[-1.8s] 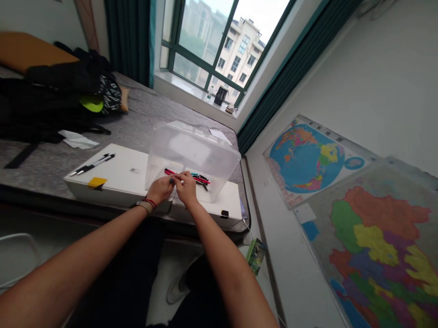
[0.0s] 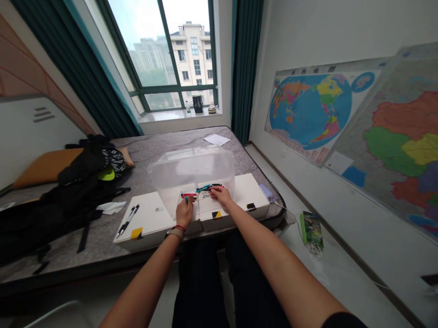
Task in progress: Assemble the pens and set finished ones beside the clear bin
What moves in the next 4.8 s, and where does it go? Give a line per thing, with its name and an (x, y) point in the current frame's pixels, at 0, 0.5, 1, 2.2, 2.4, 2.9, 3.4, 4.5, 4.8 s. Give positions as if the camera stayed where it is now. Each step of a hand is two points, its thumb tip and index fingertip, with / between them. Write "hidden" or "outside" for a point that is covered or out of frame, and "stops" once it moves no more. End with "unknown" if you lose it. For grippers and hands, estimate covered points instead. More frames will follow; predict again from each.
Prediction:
left hand: (192, 197)/(195, 202) (193, 197)/(195, 201) (195, 199)/(196, 195) (192, 199)/(192, 198) (190, 199)/(190, 198) (189, 198)/(190, 196) (191, 198)/(192, 194) (187, 197)/(187, 196) (187, 197)/(186, 196)
right hand: (210, 190)/(211, 189) (211, 188)/(212, 189) (213, 189)/(214, 187) (218, 184)/(218, 190) (213, 185)/(214, 190) (202, 192)/(204, 192) (196, 192)/(199, 191) (201, 195)/(200, 198) (202, 194)/(200, 196)

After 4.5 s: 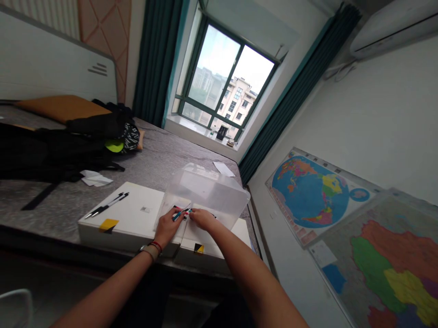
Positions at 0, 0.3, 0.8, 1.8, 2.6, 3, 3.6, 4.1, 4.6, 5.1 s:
teal pen: (179, 215) (178, 215) (180, 216) (182, 216) (181, 216) (181, 217) (180, 220) (183, 222) (184, 225) (187, 225)
left hand: (184, 214)/(183, 213) (183, 214)/(182, 212) (184, 215)/(185, 210) (188, 217)/(190, 213) (186, 217)/(188, 213) (186, 217)/(187, 213) (188, 216)/(187, 222) (190, 221)/(188, 223) (191, 223)/(189, 225) (192, 226)/(192, 224)
right hand: (195, 218)/(191, 220) (195, 217)/(191, 218) (197, 211)/(196, 206) (196, 210)/(195, 209) (192, 210)/(190, 209) (190, 212)/(191, 206) (203, 212)/(201, 213) (212, 214)/(207, 217) (208, 215)/(205, 220) (200, 217)/(199, 223)

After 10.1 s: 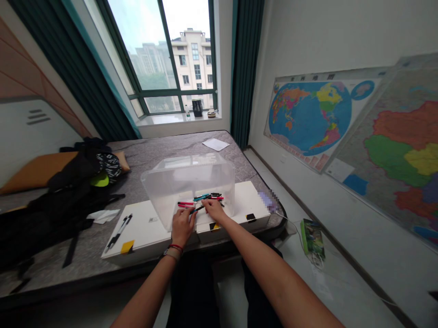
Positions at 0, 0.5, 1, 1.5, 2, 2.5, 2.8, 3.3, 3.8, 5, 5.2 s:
teal pen: (196, 210) (195, 208) (196, 209) (195, 209) (191, 207) (190, 199) (189, 201) (184, 203) (185, 204) stops
left hand: (196, 213)/(195, 207) (192, 213)/(194, 208) (193, 214)/(195, 209) (194, 213)/(196, 210) (191, 210)/(191, 206) (192, 199)/(191, 200) (194, 201)/(192, 202) (187, 203)/(187, 206) stops
right hand: (203, 200)/(206, 210) (201, 203)/(203, 203) (200, 203)/(203, 206) (200, 203)/(203, 207) (203, 197)/(205, 207) (209, 193)/(208, 205) (205, 197)/(207, 204) (206, 195)/(207, 202) (205, 205)/(201, 203) (204, 200)/(205, 197) (206, 202)/(207, 198)

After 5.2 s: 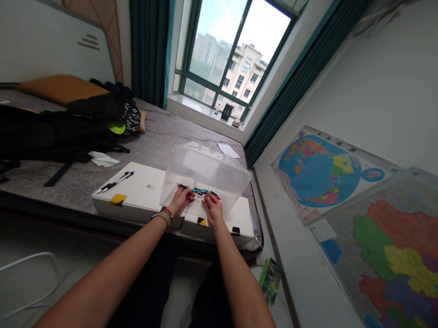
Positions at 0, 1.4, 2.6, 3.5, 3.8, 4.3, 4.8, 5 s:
right hand: (207, 196)/(208, 194) (212, 195)/(213, 197) (202, 197)/(204, 197) stops

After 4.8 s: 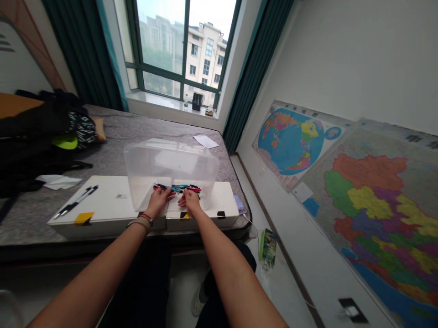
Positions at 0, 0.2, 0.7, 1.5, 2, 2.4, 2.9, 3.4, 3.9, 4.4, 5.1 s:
teal pen: (167, 189) (166, 188) (165, 189) (167, 189) (176, 191) (179, 194) (76, 201) (99, 197) (104, 197) (92, 196) (86, 196)
left hand: (172, 188)/(169, 189) (172, 188)/(169, 189) (172, 187)/(170, 189) (172, 188)/(170, 190) (183, 194)/(181, 192) (181, 200)/(182, 198) (77, 220)/(64, 211) (92, 206)/(92, 201) (94, 205)/(94, 205) (84, 204)/(83, 204) (84, 202)/(76, 201)
right hand: (185, 188)/(183, 195) (182, 188)/(183, 194) (184, 188)/(183, 195) (182, 189)/(182, 197) (187, 185)/(187, 192) (190, 185)/(187, 192) (189, 186)/(186, 192) (188, 188)/(186, 193) (188, 188)/(186, 193) (192, 184)/(186, 193) (195, 184)/(186, 193)

